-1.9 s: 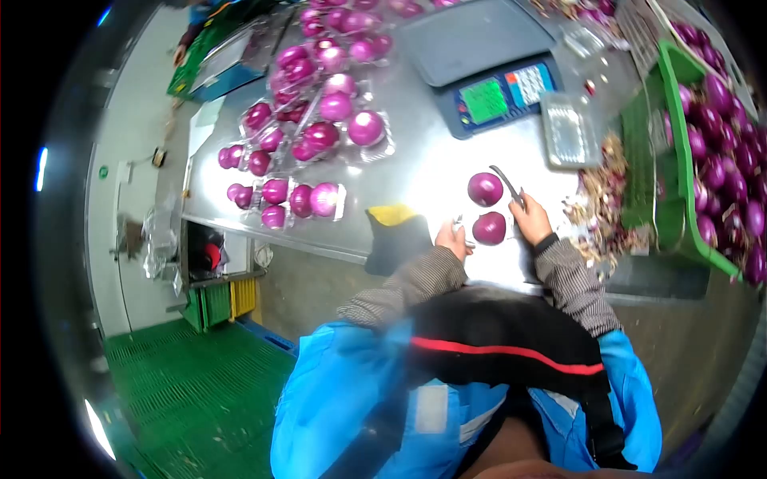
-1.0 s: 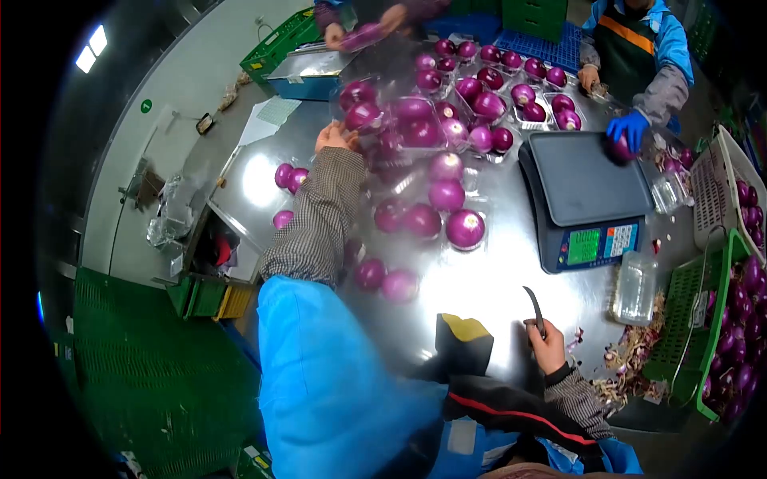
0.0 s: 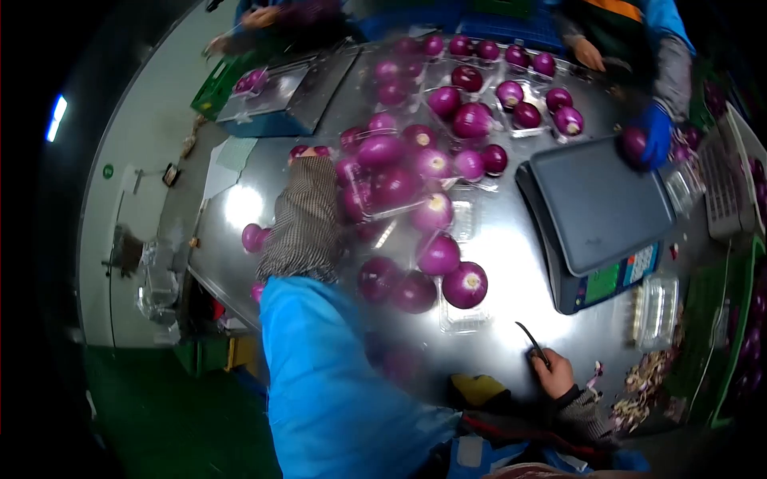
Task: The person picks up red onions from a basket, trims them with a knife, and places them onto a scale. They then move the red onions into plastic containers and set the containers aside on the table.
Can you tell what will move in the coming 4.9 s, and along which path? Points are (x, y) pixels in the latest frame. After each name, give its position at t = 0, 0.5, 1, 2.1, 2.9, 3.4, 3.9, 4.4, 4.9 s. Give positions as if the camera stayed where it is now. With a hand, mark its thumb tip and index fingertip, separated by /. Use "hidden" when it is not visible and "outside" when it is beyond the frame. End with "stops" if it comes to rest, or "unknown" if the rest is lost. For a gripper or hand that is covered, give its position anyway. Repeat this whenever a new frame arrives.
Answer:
curved knife: (536, 347) (584, 373) (633, 412) (653, 430) (665, 453) (675, 458) (660, 459) (675, 459) (653, 454)
clear plastic tray with two red onions: (310, 154) (452, 264) hidden hidden hidden hidden hidden hidden hidden
clear plastic tray: (657, 313) (657, 313) (660, 312) (613, 418) stops
red onion: hidden hidden hidden (756, 320) hidden (673, 463) (676, 462) (670, 453) (653, 469)
left hand: (310, 146)/(296, 155) (652, 300)/(652, 294) (641, 345)/(644, 336) unknown
right hand: (535, 360)/(536, 354) (578, 390)/(575, 385) (622, 421)/(618, 417) (647, 439)/(642, 437) (662, 458)/(664, 453) (671, 464)/(681, 458) (656, 462)/(668, 453) (669, 467)/(677, 443) (649, 462)/(661, 457)

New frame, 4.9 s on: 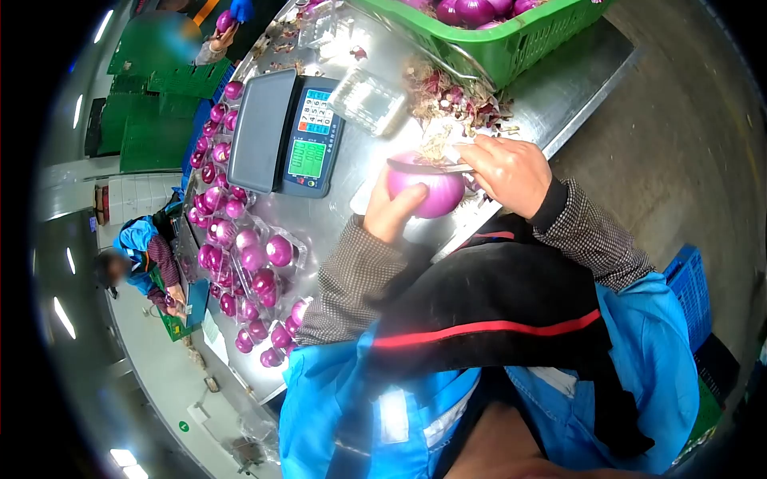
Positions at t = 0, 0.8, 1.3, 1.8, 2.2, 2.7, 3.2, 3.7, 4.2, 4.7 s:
curved knife: (441, 169) (440, 193) (448, 171) (497, 120) (517, 126) (447, 110) (494, 128) (445, 167) (484, 145) (445, 174)
red onion: (425, 186) (409, 214) (387, 222) (371, 228) stops
red onion: hidden hidden hidden outside outside (404, 109) (393, 191) (420, 179) (437, 149) (426, 176)
left hand: (420, 185)/(419, 153) (422, 235)/(395, 187) (366, 183)/(349, 155) outside outside (420, 129)/(391, 78) (410, 222)/(384, 144) (423, 202)/(414, 142) (443, 177)/(431, 131) (418, 187)/(430, 149)
right hand: (478, 172)/(465, 154) (429, 200)/(424, 191) (446, 187)/(445, 187) (509, 139)/(505, 139) (521, 131)/(516, 125) (483, 121)/(472, 98) (500, 142)/(492, 124) (480, 161)/(461, 135) (469, 149)/(458, 131) (475, 170)/(466, 152)

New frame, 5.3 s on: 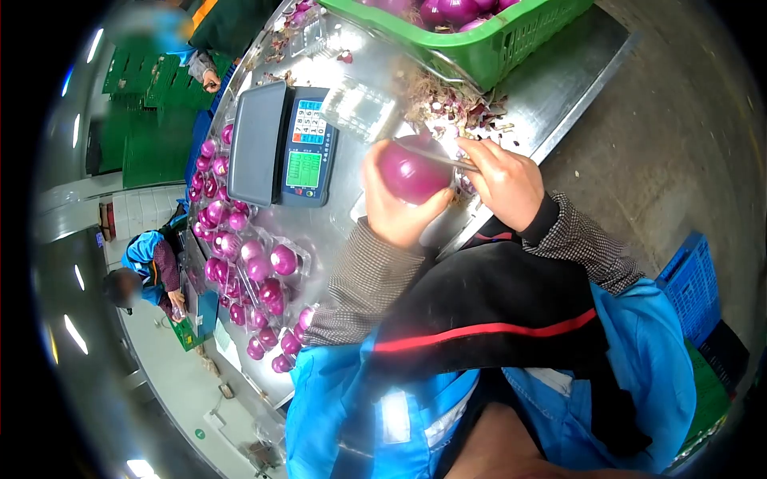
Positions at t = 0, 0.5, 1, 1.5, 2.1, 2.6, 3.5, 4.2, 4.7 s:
curved knife: (446, 162) (482, 134) (434, 189) (363, 174) (380, 179) (379, 168) (380, 170) (340, 167) (321, 221)
clear plastic tray: (364, 206) (364, 206) (364, 206) (339, 232) (346, 232) (363, 227) (370, 226) (358, 226) (203, 300)
red onion: (370, 236) (370, 236) (370, 236) (386, 236) (383, 239) (387, 239) (383, 241) (375, 236) (214, 302)
red onion: (415, 169) (411, 162) (418, 214) (367, 202) (371, 201) (376, 201) (374, 202) (358, 201) (196, 292)
left hand: (451, 194)/(392, 142) (452, 191)/(381, 139) (366, 233)/(341, 216) (385, 254)/(370, 222) (384, 262)/(365, 238) (395, 257)/(369, 228) (391, 259)/(364, 227) (344, 249)/(350, 241) (216, 319)/(217, 312)
right hand: (473, 170)/(463, 142) (471, 153)/(457, 146) (423, 191)/(417, 196) (364, 206)/(365, 182) (374, 192)/(377, 170) (388, 177)/(396, 173) (388, 177)/(397, 172) (350, 188)/(353, 189) (330, 237)/(334, 236)

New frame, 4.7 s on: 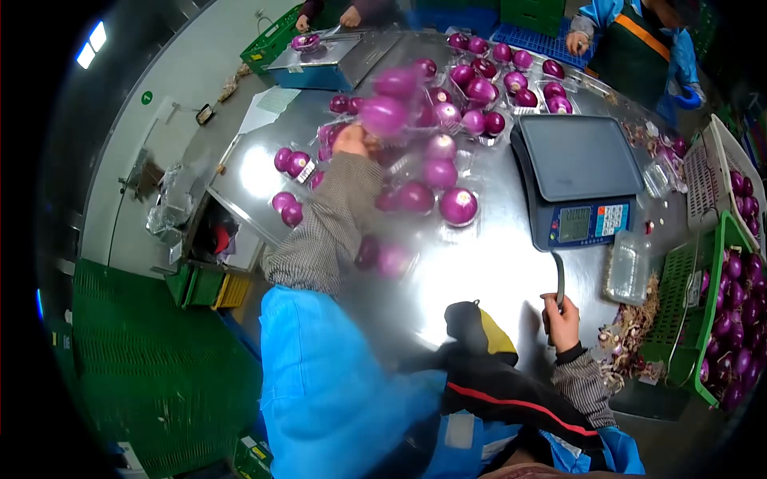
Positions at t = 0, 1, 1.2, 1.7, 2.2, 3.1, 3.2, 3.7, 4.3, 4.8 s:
curved knife: (560, 285) (539, 283) (548, 296) (604, 351) (602, 371) (630, 394) (632, 398) (642, 416) (669, 405) (652, 419)
clear plastic tray: (389, 102) (350, 101) stops
red onion: (382, 116) (350, 97) stops
clear plastic tray: (628, 267) (628, 267) (628, 267) (628, 267) (647, 290) (623, 381) stops
light purple onion: hidden hidden hidden (740, 364) (740, 364) (740, 364) (739, 366) (745, 355) (660, 403) (651, 390)
left hand: (359, 125)/(369, 124) (351, 92)/(344, 91) (384, 87)/(377, 81) (620, 303)/(620, 291) (635, 313)/(632, 303) unknown
right hand: (548, 300)/(543, 299) (532, 296)/(529, 298) (541, 308)/(537, 308) (591, 357)/(586, 354) (592, 378)/(590, 373) (622, 400)/(619, 397) (624, 405)/(621, 401) (639, 419)/(636, 415) (661, 421)/(672, 416) (647, 419)/(662, 406)

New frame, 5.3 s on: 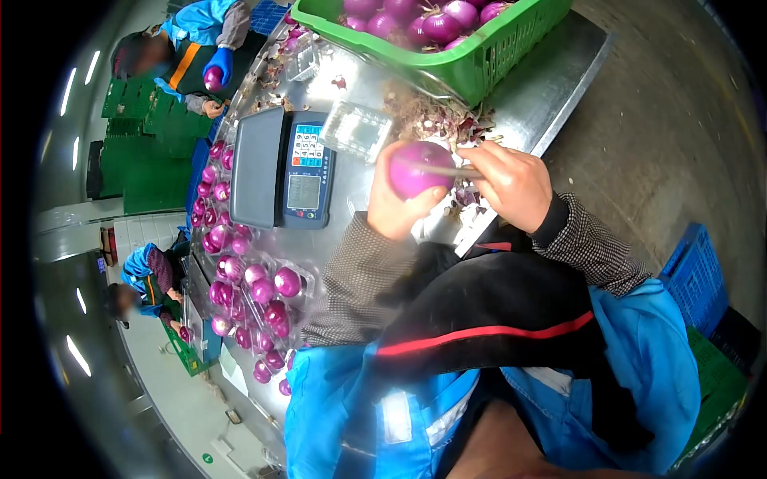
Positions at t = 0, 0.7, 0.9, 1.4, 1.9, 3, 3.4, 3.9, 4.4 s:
curved knife: (453, 172) (461, 151) (463, 156) (477, 143) (530, 115) (533, 129) (495, 61) (430, 142) (463, 134)
light purple onion: (421, 171) (430, 187) (388, 207) (385, 232) stops
dark red onion: hidden hidden hidden outside outside outside (416, 32) (418, 161) (412, 141)
left hand: (446, 193)/(408, 143) (447, 212)/(413, 157) (409, 225)/(379, 184) (391, 129)/(383, 97) outside outside (402, 21)/(419, 10) (404, 166)/(416, 124) (447, 162)/(400, 108)
right hand: (472, 172)/(466, 150) (450, 174)/(446, 143) (450, 171)/(449, 168) (478, 160)/(476, 163) (530, 127)/(528, 133) (532, 144)/(531, 146) (515, 85)/(511, 78) (476, 136)/(453, 110) (490, 137)/(478, 112)

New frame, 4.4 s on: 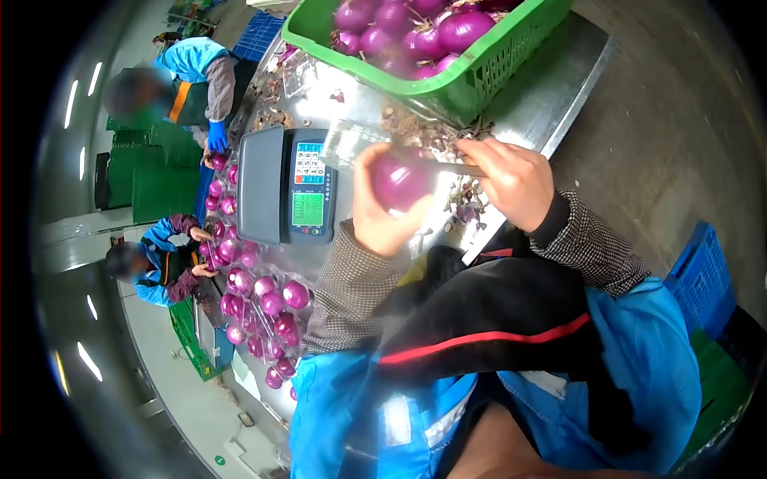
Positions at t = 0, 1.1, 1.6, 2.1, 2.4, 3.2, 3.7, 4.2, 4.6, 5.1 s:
curved knife: (453, 168) (448, 158) (436, 195) (432, 168) (452, 189) (426, 203) (380, 232) (361, 193) (405, 208) (399, 207)
clear plastic tray: (394, 230) (394, 230) (394, 230) (394, 230) (394, 230) (394, 230) (394, 230) (346, 236) (258, 193) (260, 199)
light purple onion: (387, 250) (387, 250) (387, 250) (387, 250) (387, 250) (387, 250) (387, 250) (355, 243) (264, 193) (265, 199)
dark red onion: (401, 180) (415, 192) (416, 217) (422, 202) (413, 199) (420, 232) (363, 236) (332, 224) (247, 186) (247, 194)
left hand: (436, 201)/(388, 144) (437, 218)/(402, 165) (432, 239)/(412, 185) (446, 220)/(410, 176) (444, 215)/(407, 177) (395, 260)/(369, 236) (388, 282)/(369, 272) (328, 262)/(333, 255) (251, 219)/(254, 214) (250, 234)/(252, 235)
right hand: (481, 168)/(468, 145) (447, 179)/(446, 175) (468, 188)/(455, 174) (446, 194)/(444, 174) (459, 197)/(445, 174) (417, 234)/(415, 214) (379, 235)/(368, 213) (370, 215)/(370, 212) (409, 228)/(413, 227) (406, 226)/(408, 225)

